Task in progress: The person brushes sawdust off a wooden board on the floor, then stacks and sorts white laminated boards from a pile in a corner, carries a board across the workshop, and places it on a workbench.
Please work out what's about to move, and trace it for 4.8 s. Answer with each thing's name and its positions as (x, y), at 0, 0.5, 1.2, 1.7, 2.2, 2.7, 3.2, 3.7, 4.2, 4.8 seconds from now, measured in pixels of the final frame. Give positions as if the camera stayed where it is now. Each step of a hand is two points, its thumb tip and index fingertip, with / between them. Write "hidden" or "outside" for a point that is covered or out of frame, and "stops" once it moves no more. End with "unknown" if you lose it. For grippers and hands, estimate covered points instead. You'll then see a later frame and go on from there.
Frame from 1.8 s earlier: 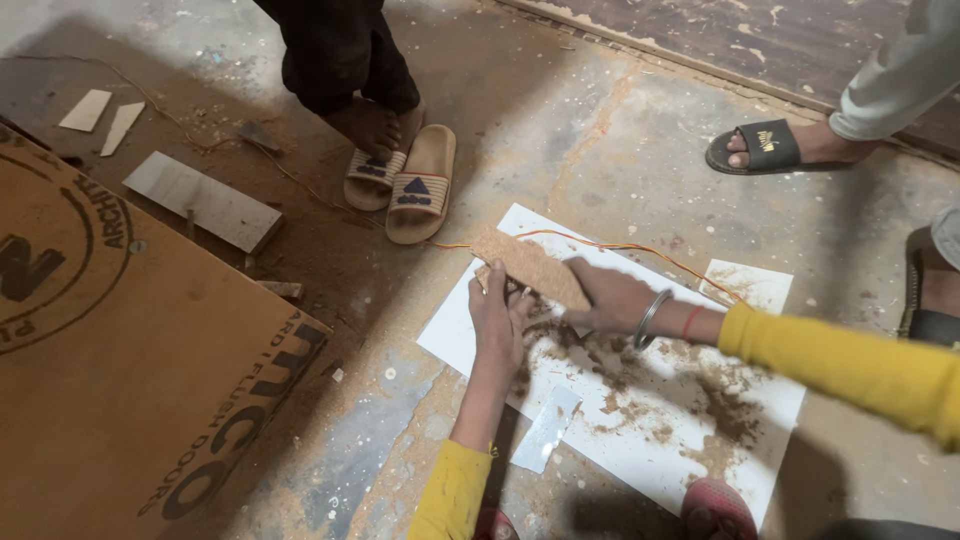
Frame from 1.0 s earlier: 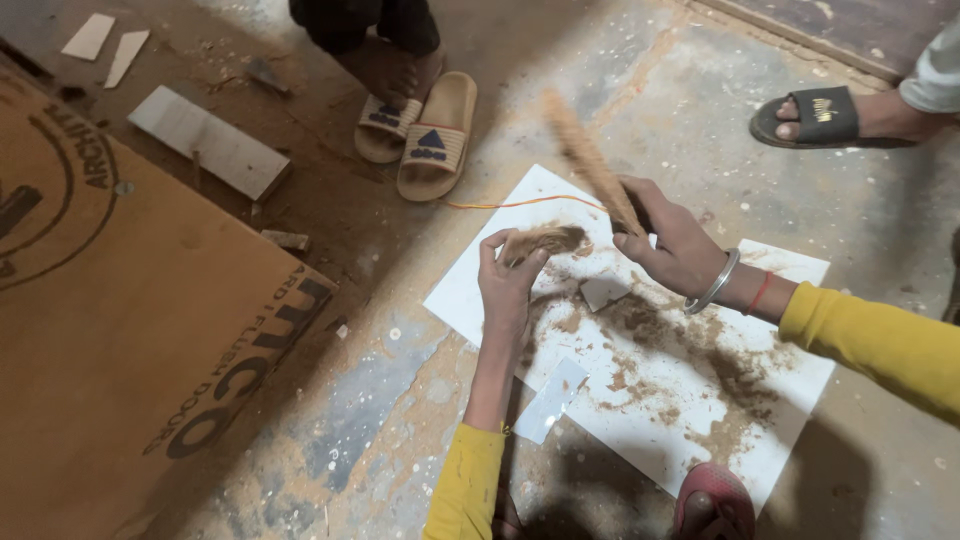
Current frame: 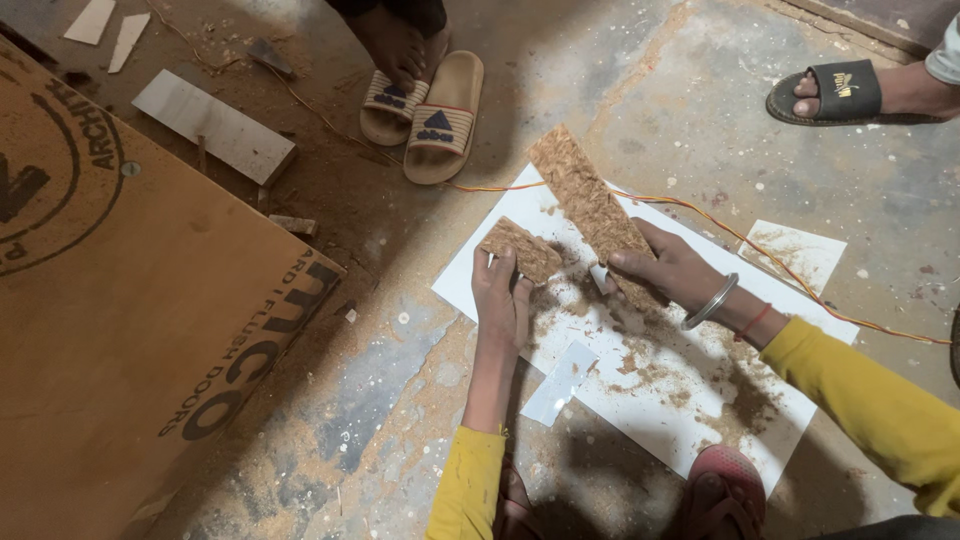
long brown chipboard strip: (597, 214) (579, 247) (554, 258) (545, 266) (539, 273) (543, 250) (545, 242) (545, 249) (549, 249) (538, 239)
small chipboard piece with white laminate: (521, 251) (523, 250) (530, 275) (517, 287) (514, 293) (505, 275) (487, 257) (484, 260) (485, 262) (502, 257)
left hand: (519, 257)/(513, 236) (530, 242)/(515, 229) (544, 245)/(540, 227) (523, 268)/(524, 230) (517, 268)/(516, 236) (518, 252)/(523, 225) (525, 235)/(501, 233) (517, 243)/(497, 242) (517, 247)/(503, 242) (547, 245)/(521, 243)
right hand: (617, 257)/(610, 225) (604, 277)/(602, 256) (582, 315)/(586, 268) (569, 330)/(572, 277) (566, 334)/(565, 288) (565, 314)/(584, 262) (583, 286)/(595, 260) (582, 291)/(590, 266) (573, 298)/(593, 258) (575, 288)/(578, 249)

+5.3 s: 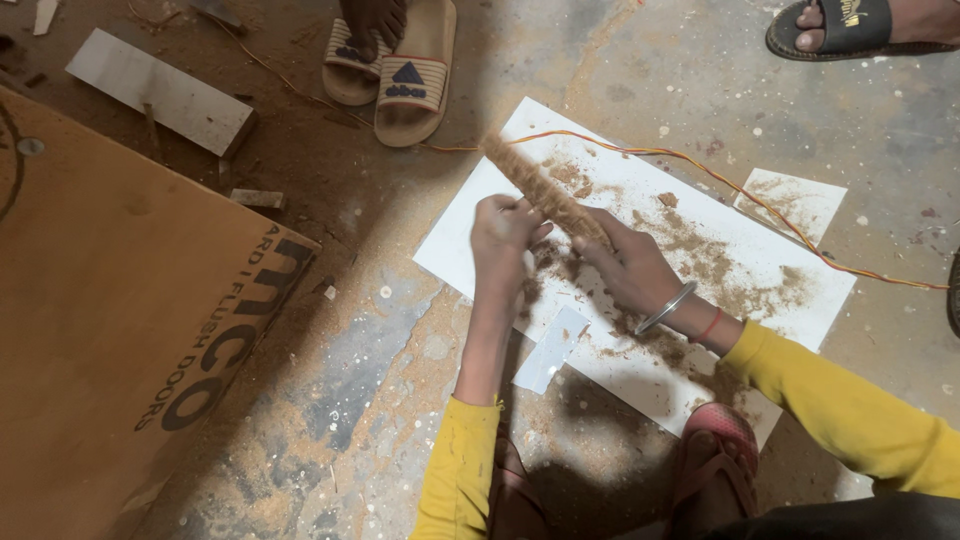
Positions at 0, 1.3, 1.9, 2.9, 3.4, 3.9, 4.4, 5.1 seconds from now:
long brown chipboard strip: (546, 192) (527, 208) (524, 205) (526, 222) (528, 221) (527, 227) (561, 220) hidden
left hand: (540, 206)/(525, 203) (548, 226)/(529, 198) (531, 232)/(521, 194) (526, 222)/(523, 196) (521, 219)/(541, 199) (515, 227)/(512, 206) (586, 181)/(560, 177) unknown
right hand: (576, 251)/(568, 210) (563, 264)/(555, 213) (546, 272)/(556, 207) (558, 258)/(568, 250) (570, 240)/(571, 240) (563, 246)/(561, 251) (586, 246)/(581, 202) unknown

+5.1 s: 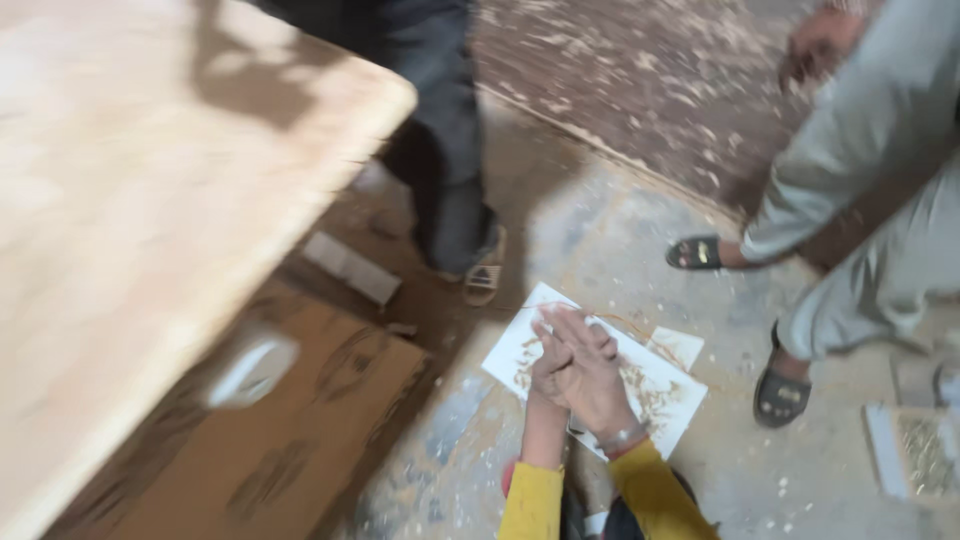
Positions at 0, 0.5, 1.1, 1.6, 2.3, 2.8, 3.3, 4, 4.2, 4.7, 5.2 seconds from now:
left hand: (563, 347)/(585, 322) (530, 372)/(552, 361) outside outside unknown
right hand: (561, 347)/(548, 315) (537, 470)/(499, 426) outside/(553, 525) outside outside unknown

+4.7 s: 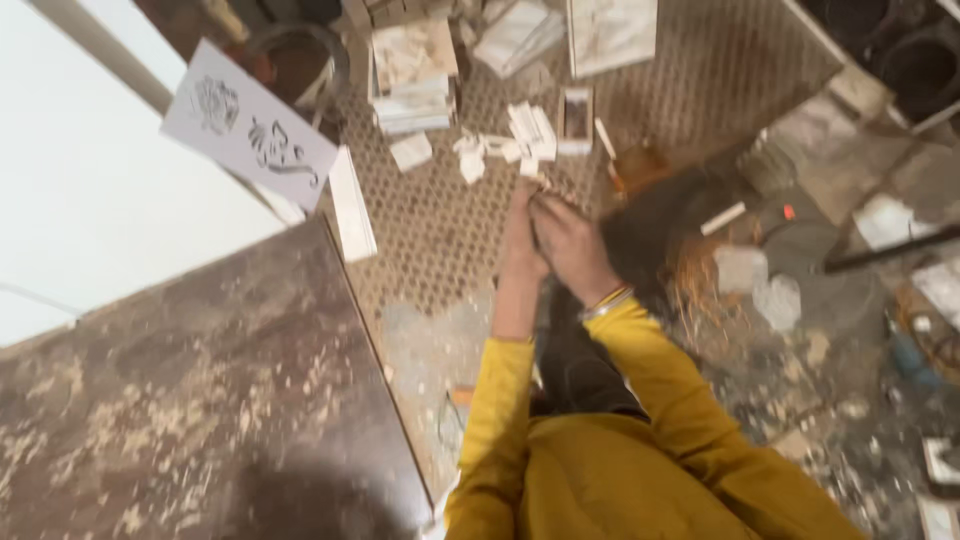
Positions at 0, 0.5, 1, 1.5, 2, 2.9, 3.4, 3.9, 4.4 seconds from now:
left hand: (529, 190)/(550, 188) (430, 22)/outside outside outside outside outside outside outside outside
right hand: (543, 225)/(534, 200) (406, 12)/(402, 10) outside outside outside outside outside outside outside

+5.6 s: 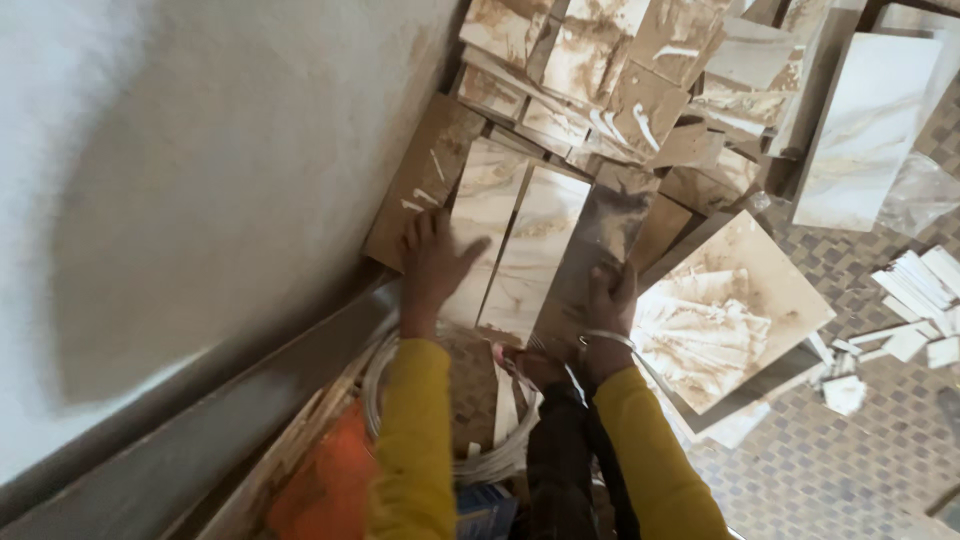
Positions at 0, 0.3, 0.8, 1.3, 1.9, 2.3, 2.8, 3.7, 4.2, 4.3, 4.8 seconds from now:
dark glossy laminated board: (595, 266) (613, 279) (584, 291) (597, 260) (487, 217) (513, 183) (513, 183) (513, 183) (513, 183) (513, 183) hidden
dusty cream laminated board: (507, 23) (507, 23) (507, 23) (507, 23) (507, 23) (507, 23) (546, 43) (452, 271) (466, 254) (466, 251) (484, 235)
white laminated board: (588, 48) (588, 48) (588, 48) (588, 48) (588, 48) (588, 48) (614, 71) (552, 283) (540, 270) stops
left hand: (492, 240)/(443, 205) (500, 232)/(443, 195) (488, 243)/(455, 212) (531, 295)/(527, 264) (478, 280)/(442, 242) (506, 123)/(471, 74) (587, 69)/(517, 17) (477, 368)/(415, 338) (482, 354)/(428, 320) (484, 344)/(430, 308) (498, 322)/(441, 274)
right hand: (594, 267)/(615, 250) (620, 275)/(626, 268) (588, 308)/(574, 276) (567, 314)/(599, 278) (479, 302)/(508, 263) (576, 164)/(628, 126) (570, 91)/(647, 37) (487, 360)/(538, 327) (498, 336)/(552, 297) (500, 336)/(553, 299) (578, 232)/(636, 191)

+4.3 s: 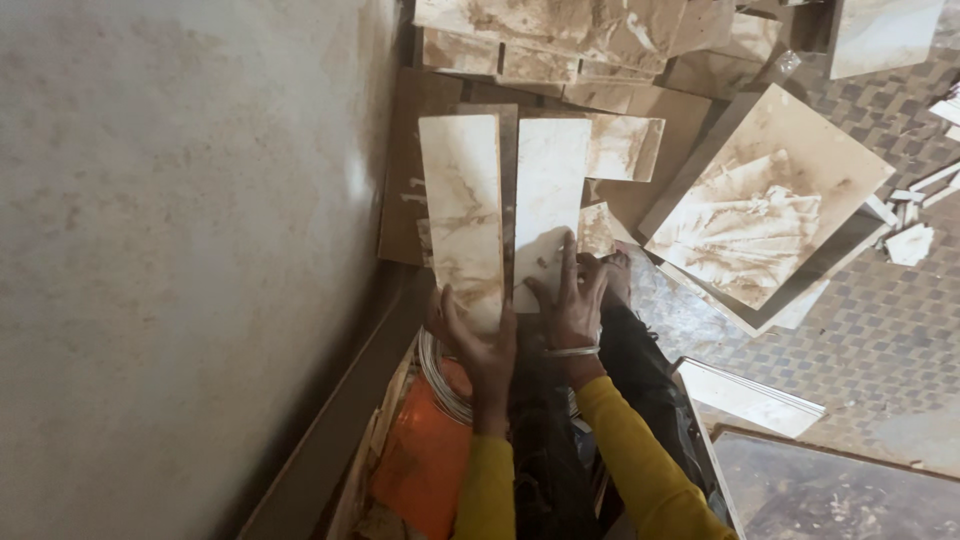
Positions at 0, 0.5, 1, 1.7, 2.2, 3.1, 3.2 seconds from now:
dusty cream laminated board: (463, 220) (480, 199) stops
white gold-veined laminated board: (540, 24) (540, 24) (564, 42) (587, 138) (574, 203) (550, 214) (554, 214)
left hand: (513, 300)/(447, 280) (520, 275)/(448, 242) (522, 273)/(447, 241) (523, 276)/(447, 244) (515, 283)/(449, 243) (501, 264)/(434, 219) (498, 245)/(445, 200)
right hand: (527, 283)/(572, 232) (581, 153)/(637, 88) (628, 122)/(676, 26) (653, 229)/(660, 182) (541, 315)/(553, 279) (575, 261)/(589, 230) (579, 265)/(590, 228)

